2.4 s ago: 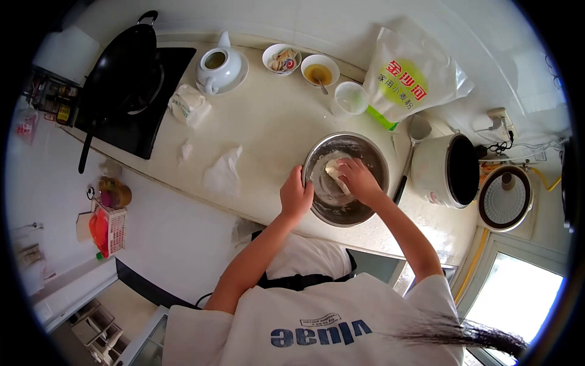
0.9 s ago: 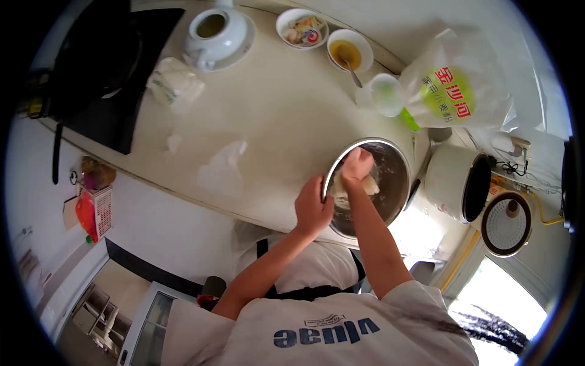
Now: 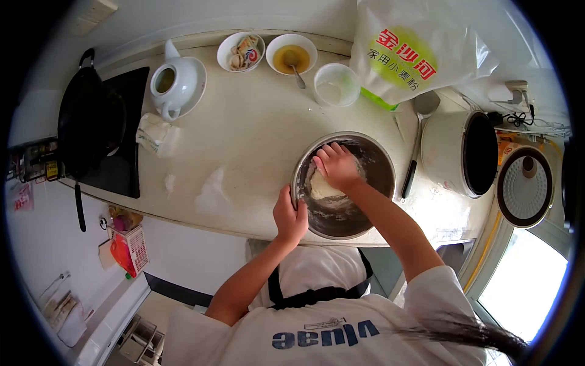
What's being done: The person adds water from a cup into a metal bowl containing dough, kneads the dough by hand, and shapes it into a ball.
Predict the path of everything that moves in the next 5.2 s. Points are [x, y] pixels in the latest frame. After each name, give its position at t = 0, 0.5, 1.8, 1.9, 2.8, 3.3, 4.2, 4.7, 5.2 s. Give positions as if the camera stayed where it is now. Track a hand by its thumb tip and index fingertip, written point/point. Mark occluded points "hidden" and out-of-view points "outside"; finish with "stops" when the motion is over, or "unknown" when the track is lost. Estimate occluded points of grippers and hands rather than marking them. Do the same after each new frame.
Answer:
ball of dough: [327, 182] [329, 183] [347, 185] [337, 187] [338, 177] [337, 179] [349, 197] [334, 188] [338, 198]
right hand: [315, 161]/[321, 158] [326, 152]/[331, 157] [315, 199]/[318, 193] [316, 199]/[319, 194] [328, 167]/[334, 158] [317, 180]/[317, 170] [354, 211]/[357, 188] [324, 195]/[326, 186] [332, 184]/[335, 186]

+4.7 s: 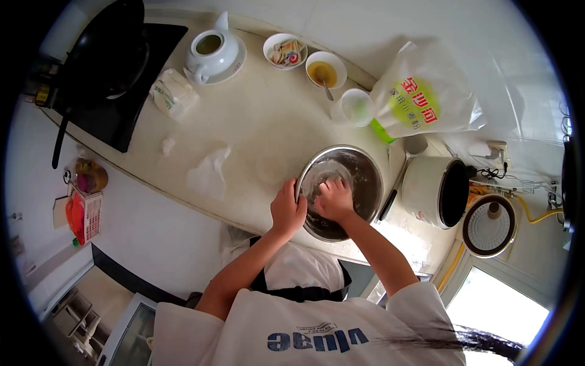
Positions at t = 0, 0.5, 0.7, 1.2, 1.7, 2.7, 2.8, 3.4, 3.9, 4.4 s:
ball of dough: [329, 194] [339, 199] [333, 195] [321, 208] [343, 200] [338, 183] [331, 185] [348, 195] [338, 201] [343, 199]
right hand: [318, 199]/[322, 191] [337, 186]/[339, 188] [343, 183]/[344, 170] [319, 206]/[316, 195] [333, 205]/[342, 184] [321, 180]/[326, 177] [322, 181]/[328, 179] [351, 198]/[354, 180] [330, 210]/[342, 193] [339, 209]/[354, 184]

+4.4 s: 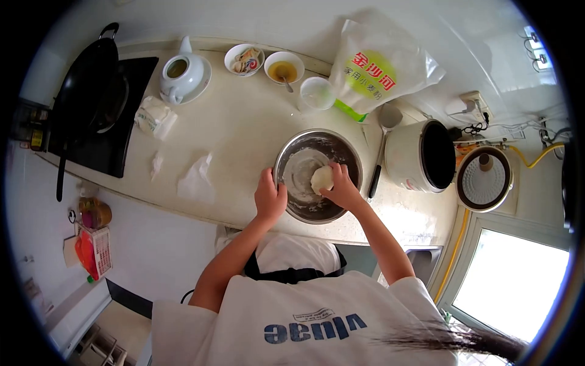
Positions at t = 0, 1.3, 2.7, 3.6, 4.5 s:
ball of dough: [323, 180] [316, 197] [322, 188] [323, 196] [332, 202]
left hand: [280, 183]/[274, 170] [280, 183]/[272, 170] [313, 162]/[338, 167] [315, 170]/[341, 176] [325, 173]/[351, 183]
right hand: [321, 191]/[330, 164] [317, 206]/[317, 185] [354, 210]/[360, 176] [351, 221]/[363, 178] [387, 220]/[396, 196]

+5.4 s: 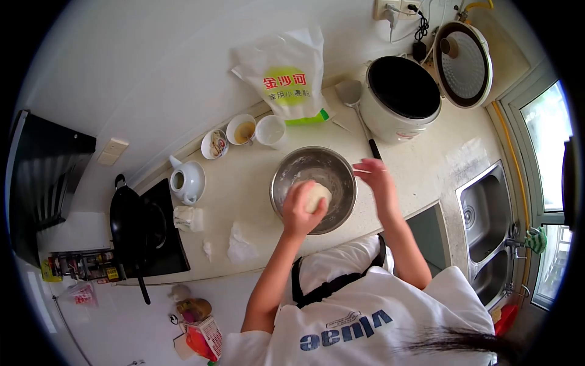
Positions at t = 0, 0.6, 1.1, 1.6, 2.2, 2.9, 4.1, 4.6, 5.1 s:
left hand: [322, 196]/[312, 180] [333, 182]/[328, 165] [311, 205]/[308, 202] [313, 236]/[309, 232] [271, 221]/[264, 216] [293, 211]/[291, 202] [270, 222]/[267, 218] unknown
right hand: [376, 164]/[358, 162] [415, 175]/[401, 172] [370, 180]/[365, 184] [378, 201]/[371, 198] [427, 262]/[429, 251] [439, 282]/[439, 278] [409, 264]/[408, 262] [404, 258]/[403, 257] [409, 257]/[407, 257]

